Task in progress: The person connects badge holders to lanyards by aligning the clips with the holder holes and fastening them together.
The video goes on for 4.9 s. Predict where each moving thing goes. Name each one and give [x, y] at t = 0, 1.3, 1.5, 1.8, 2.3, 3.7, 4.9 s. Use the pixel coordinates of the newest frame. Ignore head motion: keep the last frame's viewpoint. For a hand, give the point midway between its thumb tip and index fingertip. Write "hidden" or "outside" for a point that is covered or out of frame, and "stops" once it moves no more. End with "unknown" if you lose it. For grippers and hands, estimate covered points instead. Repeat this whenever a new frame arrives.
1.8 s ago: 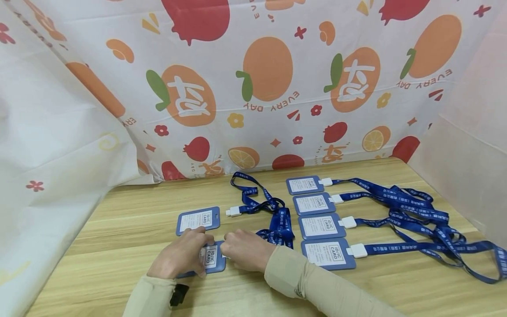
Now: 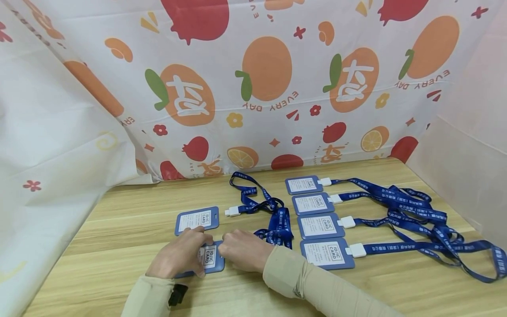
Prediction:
blue lanyard with white clip: [275, 236] [274, 237] [274, 237] [274, 237] [274, 238] [276, 237] [255, 244]
left hand: [194, 263] [196, 263] [196, 263] [196, 263] [196, 263] [195, 263] [196, 242]
right hand: [211, 257] [208, 257] [207, 258] [207, 258] [206, 259] [212, 259] [204, 248]

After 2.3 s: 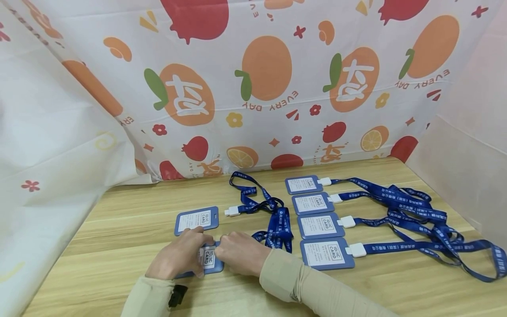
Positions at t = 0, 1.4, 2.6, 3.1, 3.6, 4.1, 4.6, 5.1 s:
blue lanyard with white clip: [274, 238] [276, 237] [255, 244] stops
left hand: [196, 263] [195, 263] [196, 243] [192, 229] [190, 226] stops
right hand: [206, 259] [211, 259] [204, 248] [207, 237] [205, 227] [214, 215] stops

